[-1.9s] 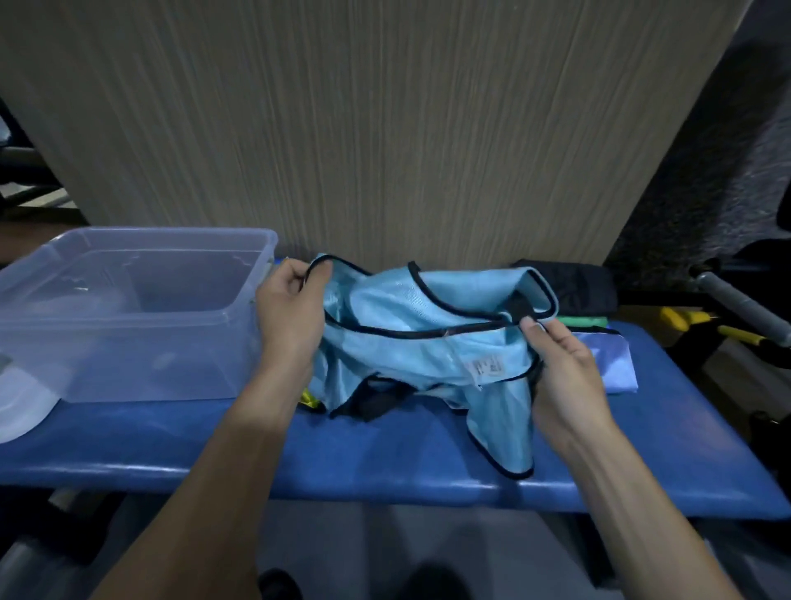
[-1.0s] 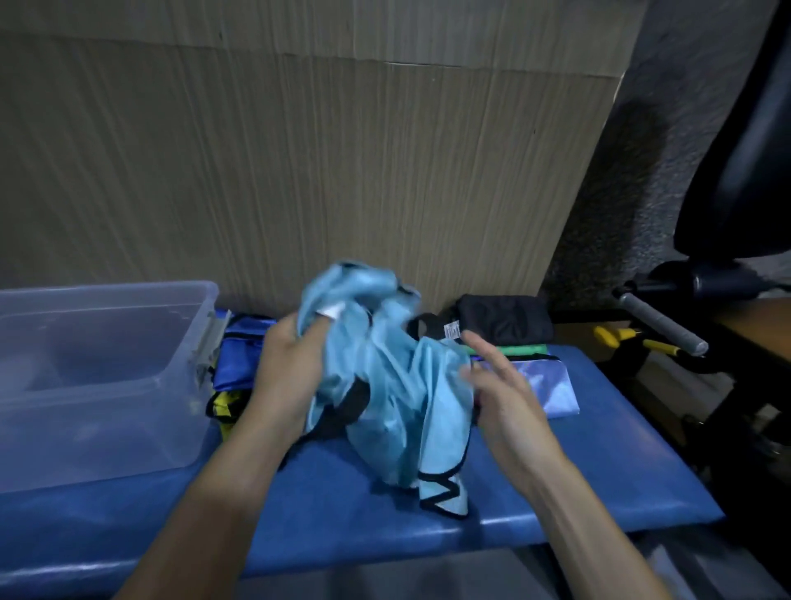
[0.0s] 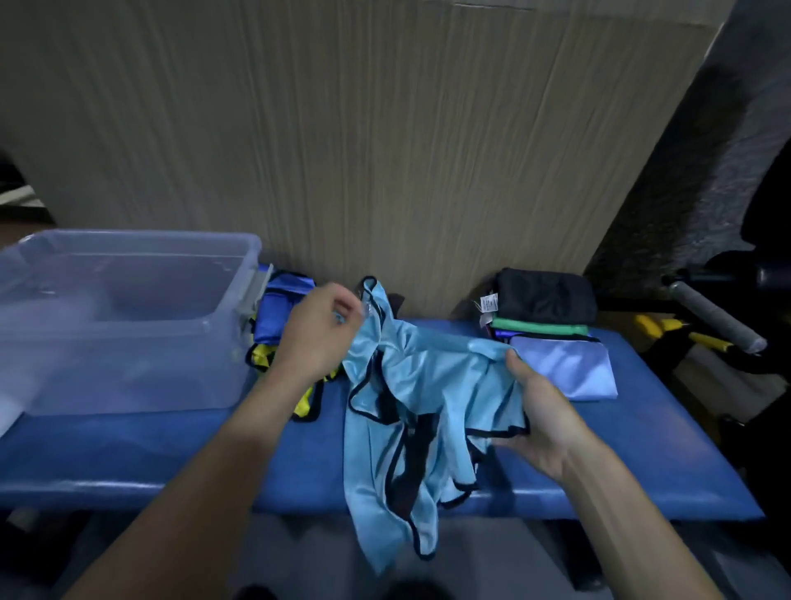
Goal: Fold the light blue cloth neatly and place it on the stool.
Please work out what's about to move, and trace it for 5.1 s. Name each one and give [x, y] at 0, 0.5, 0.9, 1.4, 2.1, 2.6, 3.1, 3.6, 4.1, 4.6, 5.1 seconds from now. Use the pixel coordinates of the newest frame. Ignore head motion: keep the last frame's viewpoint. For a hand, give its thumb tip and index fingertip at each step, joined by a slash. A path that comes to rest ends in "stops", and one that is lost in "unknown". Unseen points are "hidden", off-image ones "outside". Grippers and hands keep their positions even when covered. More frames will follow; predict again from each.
light blue cloth vest with black trim: [420, 402] [421, 402] [388, 394] [397, 379] [387, 406] [390, 416] [387, 387] [400, 382] [381, 245] [502, 261] [412, 324]
left hand: [365, 309]/[365, 309] [393, 394]/[394, 392] [326, 366]/[344, 342] [330, 430]/[356, 392] [330, 419]/[343, 404] [331, 376]/[333, 378] [368, 135]/[380, 143] outside unknown
right hand: [505, 349]/[474, 361] [506, 357]/[490, 354] [464, 386]/[464, 376] [372, 463]/[385, 440] [446, 393]/[427, 387] [426, 404]/[420, 422] [426, 256]/[459, 309] outside unknown

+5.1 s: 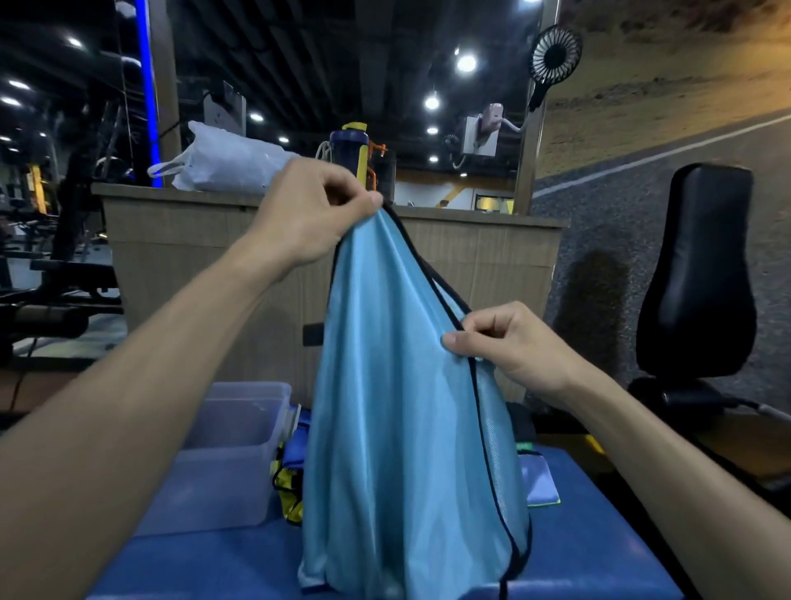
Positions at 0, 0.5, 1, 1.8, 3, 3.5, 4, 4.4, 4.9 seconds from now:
light blue cloth vest with black trim: [405, 427] [377, 439] [415, 417] [408, 461] [449, 484] [399, 484] [411, 494] [404, 506] [407, 511]
left hand: [382, 195]/[374, 211] [315, 233]/[312, 244] [311, 298]/[300, 300] [293, 325]/[317, 301] [319, 384]/[323, 380] [296, 340]/[293, 340] [287, 354]/[298, 342] [293, 380]/[295, 386] [310, 384]/[308, 394]
right hand: [442, 337]/[469, 362] [485, 414]/[507, 433] [566, 281]/[565, 312] [550, 329]/[540, 341] [549, 326]/[547, 335] [535, 378]/[544, 376] [554, 378]/[542, 363] [551, 419]/[545, 406] [540, 391]/[521, 407]

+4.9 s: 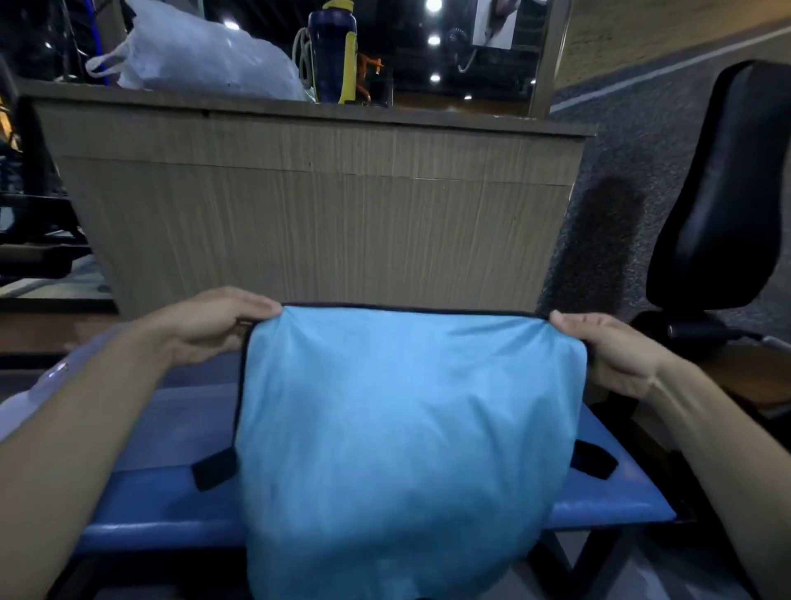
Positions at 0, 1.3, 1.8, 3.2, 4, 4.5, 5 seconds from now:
light blue cloth vest with black trim: [405, 445] [408, 485] [466, 464] [447, 480] [430, 471] [415, 472] [446, 465]
left hand: [293, 314]/[293, 326] [405, 343]/[433, 343] [421, 411]/[418, 374] [440, 418]/[438, 411] [378, 375]/[355, 386] [366, 357]/[341, 366] [386, 404]/[359, 405]
right hand: [554, 320]/[531, 337] [433, 354]/[450, 357] [488, 316]/[467, 326] [465, 326]/[443, 332] [483, 342]/[469, 345] [480, 339]/[464, 342] [467, 328]/[451, 331]

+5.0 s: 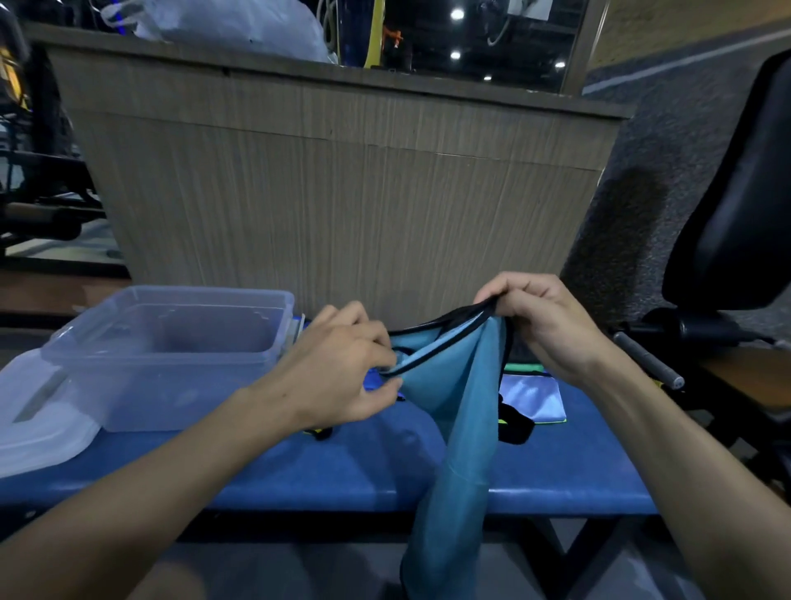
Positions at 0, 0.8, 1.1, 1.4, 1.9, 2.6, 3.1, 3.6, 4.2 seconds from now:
light blue cloth vest with black trim: [463, 445] [418, 451] [428, 449] [481, 450] [442, 448] [433, 451] [440, 435] [511, 435] [449, 444]
left hand: [404, 382]/[375, 381] [409, 335]/[390, 339] [386, 342]/[372, 346] [371, 346]/[361, 347] [377, 337]/[390, 344] [368, 328]/[390, 320] [405, 298]/[428, 279] [411, 339]/[454, 296] [414, 285]/[394, 294]
right hand: [491, 310]/[478, 311] [508, 351]/[490, 350] [507, 345]/[493, 341] [506, 324]/[490, 322] [516, 330]/[501, 332] [502, 329]/[486, 327] [516, 292]/[500, 283] [540, 269]/[531, 262] [532, 300]/[519, 289]

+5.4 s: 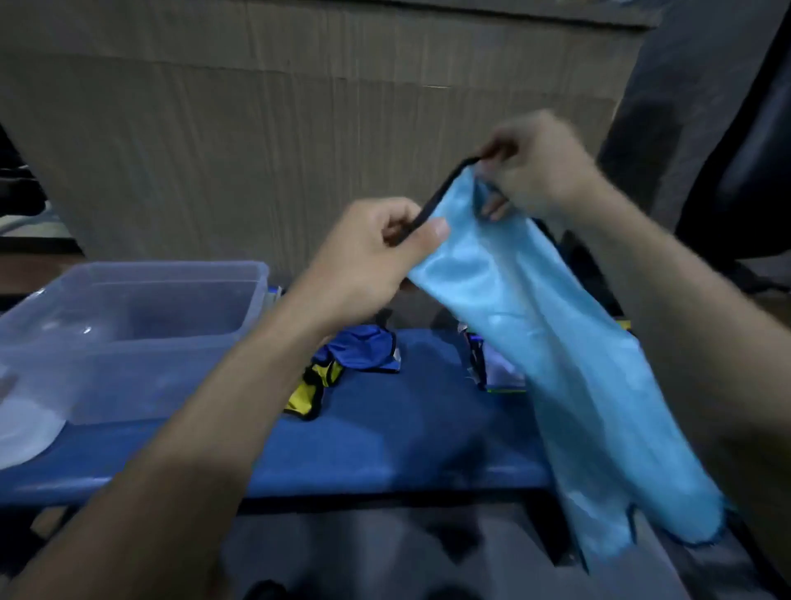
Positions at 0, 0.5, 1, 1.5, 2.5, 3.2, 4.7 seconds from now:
light blue cloth vest with black trim: [575, 365] [372, 419] [410, 399] [515, 461] [376, 405] [384, 407] [389, 415]
left hand: [443, 225]/[425, 253] [268, 345]/[273, 337] [367, 179]/[377, 152] outside [284, 335]/[282, 307] [408, 423]/[403, 397] [448, 412]/[428, 395]
right hand: [481, 170]/[477, 170] [305, 312]/[300, 313] [412, 237]/[414, 234] [663, 241]/[639, 230] [324, 294]/[323, 292] [348, 351]/[341, 337] [573, 505]/[570, 505]

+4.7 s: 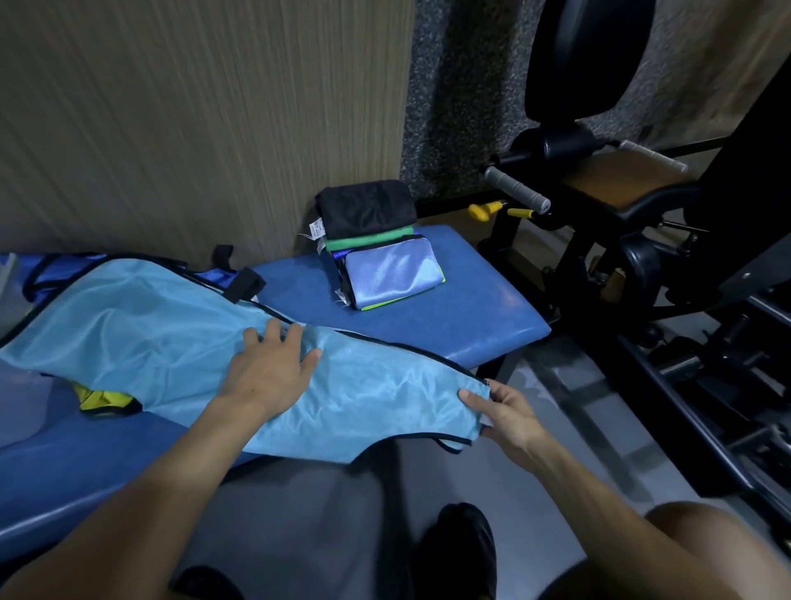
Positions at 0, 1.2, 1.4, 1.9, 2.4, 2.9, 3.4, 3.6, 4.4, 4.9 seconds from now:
light blue cloth vest with black trim: [247, 371] [270, 360] [266, 360] [271, 358] [305, 355] [258, 364] [227, 382] [239, 378] [235, 366] [240, 366]
left hand: [316, 346]/[294, 333] [340, 335]/[316, 314] [339, 345]/[316, 315] [356, 360]/[352, 318] [376, 366]/[374, 323] [217, 278]/[239, 281] [112, 271]/[162, 305] [161, 315]/[157, 319] [132, 313]/[131, 299] [125, 314]/[124, 302]
right hand: [459, 394]/[458, 393] [499, 327]/[509, 337] [489, 328]/[509, 327] [489, 290]/[502, 307] [502, 243]/[509, 254] [227, 228]/[241, 235] [120, 274]/[139, 311] [171, 281]/[175, 298] [251, 409]/[283, 384] [268, 400]/[254, 369]

